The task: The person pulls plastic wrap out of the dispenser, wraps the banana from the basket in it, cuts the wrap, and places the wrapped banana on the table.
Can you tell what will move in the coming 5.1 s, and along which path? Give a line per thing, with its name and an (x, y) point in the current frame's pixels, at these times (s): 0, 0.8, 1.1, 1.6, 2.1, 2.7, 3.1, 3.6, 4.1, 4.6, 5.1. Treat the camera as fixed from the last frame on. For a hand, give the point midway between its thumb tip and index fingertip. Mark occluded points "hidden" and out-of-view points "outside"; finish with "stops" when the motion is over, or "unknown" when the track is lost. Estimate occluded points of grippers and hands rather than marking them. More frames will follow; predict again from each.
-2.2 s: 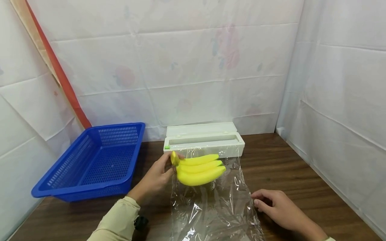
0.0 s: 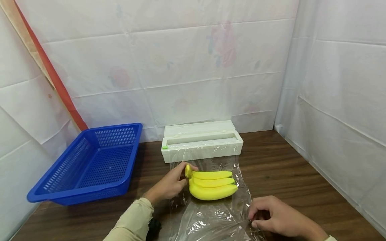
clear plastic wrap sheet: (211, 202) (210, 203) (210, 203) (210, 203) (210, 203) (210, 202) (210, 202) (210, 201) (209, 201) (209, 197) (208, 191)
left hand: (186, 176) (182, 173) (178, 173) (167, 190) (175, 221) outside stops
right hand: (248, 225) (247, 238) outside outside (248, 237) (248, 233) (248, 231) (246, 221) (244, 214) stops

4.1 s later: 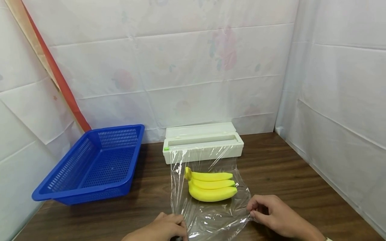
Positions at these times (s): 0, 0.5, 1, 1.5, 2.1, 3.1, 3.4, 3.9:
clear plastic wrap sheet: (210, 201) (210, 198) (209, 192) (208, 187) (208, 182) (210, 177) stops
right hand: (245, 214) (245, 211) (244, 212) (243, 212) (238, 194) (234, 178) stops

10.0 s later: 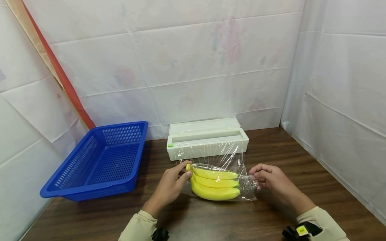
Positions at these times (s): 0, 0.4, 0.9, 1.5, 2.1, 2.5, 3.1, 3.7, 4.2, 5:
right hand: (247, 176) (247, 174) (241, 174) (238, 172) (235, 180) (239, 188) (249, 184) (240, 190) (239, 196) (238, 182)

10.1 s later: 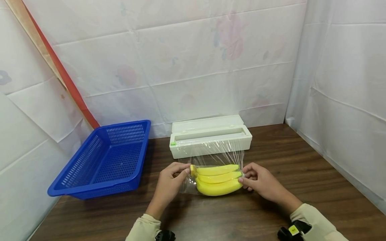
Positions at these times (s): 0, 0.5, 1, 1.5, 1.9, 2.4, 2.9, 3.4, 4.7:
left hand: (185, 168) (184, 168) (185, 169) (185, 170) (186, 171) (190, 169) stops
right hand: (236, 177) (236, 177) (236, 177) (236, 177) (236, 177) (236, 177) (236, 177) (237, 175) (228, 156)

